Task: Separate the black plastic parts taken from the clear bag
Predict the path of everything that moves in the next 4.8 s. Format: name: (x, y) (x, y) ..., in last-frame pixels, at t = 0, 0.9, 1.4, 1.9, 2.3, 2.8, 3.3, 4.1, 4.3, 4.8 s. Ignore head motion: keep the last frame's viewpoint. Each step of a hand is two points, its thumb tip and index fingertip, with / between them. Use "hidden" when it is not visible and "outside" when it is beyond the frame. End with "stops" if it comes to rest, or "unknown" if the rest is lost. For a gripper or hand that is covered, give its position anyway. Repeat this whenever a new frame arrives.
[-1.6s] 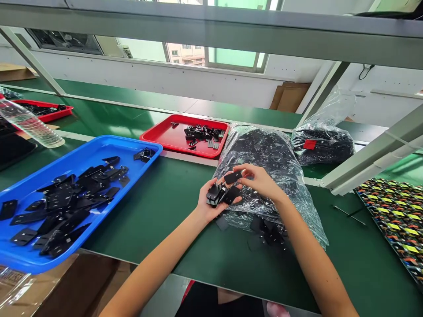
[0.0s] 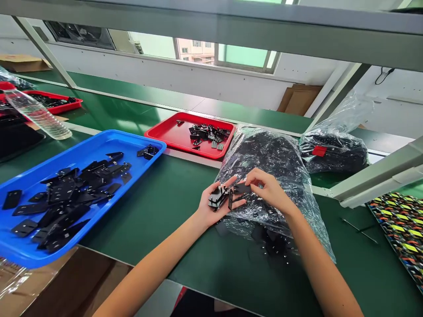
bunch of black plastic parts: (219, 196) (217, 194) (217, 193) (215, 193) (214, 192) (214, 191) (213, 190) (222, 197) (226, 203) (228, 210)
small stack of black plastic parts: hidden hidden hidden hidden hidden hidden hidden (264, 182) (258, 188) (252, 190)
left hand: (222, 183)/(236, 177) (219, 179)/(232, 173) (218, 178)/(232, 172) (215, 178)/(226, 171) (213, 177)/(227, 171) (213, 177)/(227, 171) (212, 176)/(225, 169) (222, 178)/(238, 179) (228, 181)/(243, 194) (233, 184)/(242, 208)
right hand: (251, 184)/(247, 187) (245, 187)/(239, 177) (245, 187)/(240, 177) (233, 192)/(235, 195) (236, 184)/(242, 195) (242, 179)/(238, 178) (240, 188)/(241, 194) (262, 172)/(262, 173) (248, 179)/(250, 176) (237, 195)/(235, 196)

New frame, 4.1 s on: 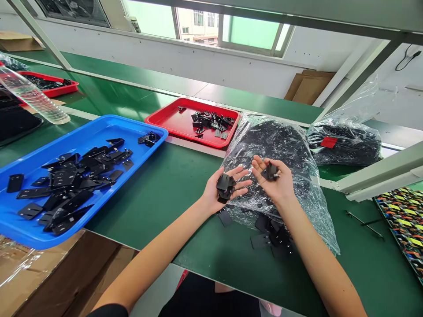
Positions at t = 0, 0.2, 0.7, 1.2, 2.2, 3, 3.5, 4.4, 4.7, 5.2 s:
bunch of black plastic parts: (225, 187) (230, 193) (232, 199) (234, 200) (233, 196) (231, 195) (234, 196) (226, 194) (225, 194) (223, 191)
small stack of black plastic parts: (270, 172) (264, 178) (258, 180) (263, 177) (261, 182) (272, 179) (253, 188) (258, 178) (259, 179) (268, 174)
left hand: (225, 167)/(243, 168) (232, 170)/(247, 183) (238, 173)/(247, 197) (242, 178)/(250, 200) (239, 176)/(254, 192) (233, 168)/(251, 178) (239, 174)/(246, 189) (236, 173)/(248, 183) (235, 171)/(250, 179) (227, 169)/(240, 170)
right hand: (269, 161)/(268, 163) (254, 168)/(256, 165) (242, 185)/(240, 186) (246, 179)/(250, 186) (244, 175)/(250, 184) (262, 164)/(259, 165) (243, 191)/(239, 191) (246, 183)/(245, 174) (248, 183)/(243, 174) (267, 159)/(261, 159)

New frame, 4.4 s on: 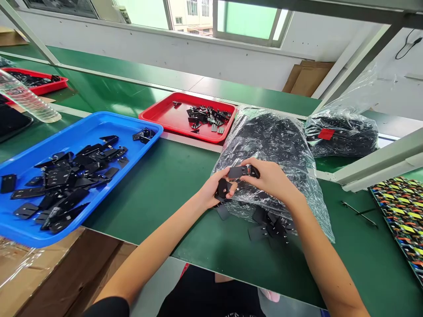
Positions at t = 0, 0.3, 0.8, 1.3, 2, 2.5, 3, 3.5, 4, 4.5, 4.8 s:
bunch of black plastic parts: (222, 188) (221, 189) (219, 185) (216, 178) (222, 178) (219, 175) (220, 170) (221, 171) (212, 166) (212, 176) (210, 175)
small stack of black plastic parts: (254, 172) (254, 173) (263, 167) (241, 190) (238, 189) (249, 181) (248, 179) (260, 180) (252, 181) (228, 198) (228, 198)
left hand: (231, 167)/(244, 177) (230, 166)/(246, 173) (223, 163)/(236, 164) (207, 158)/(216, 163) (219, 162)/(227, 164) (229, 170)/(228, 156) (230, 169)/(229, 158) (233, 174)/(233, 161) (225, 166)/(222, 154) (216, 157)/(217, 153) (209, 151)/(213, 155)
right hand: (242, 177)/(241, 169) (243, 177)/(239, 168) (261, 152)/(256, 152) (228, 174)/(232, 181) (227, 172)/(231, 180) (238, 165)/(241, 171) (239, 165)/(242, 170) (248, 167)/(250, 171) (242, 166)/(245, 173) (217, 183)/(221, 190) (216, 181)/(219, 187)

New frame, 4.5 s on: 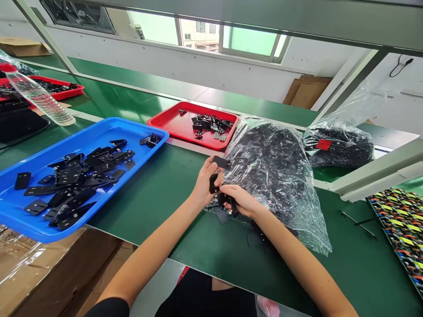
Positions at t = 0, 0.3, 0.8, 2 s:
small stack of black plastic parts: (228, 202) (228, 202) (229, 194) (253, 179)
flat black plastic part: hidden (232, 211) (231, 222) (231, 222)
left hand: (219, 162)/(220, 159) (212, 157)/(215, 161) (217, 163)/(215, 160) (216, 161)/(215, 163)
right hand: (218, 187)/(222, 194) (218, 185)/(220, 192) (222, 182)/(225, 186) (247, 168)/(247, 175)

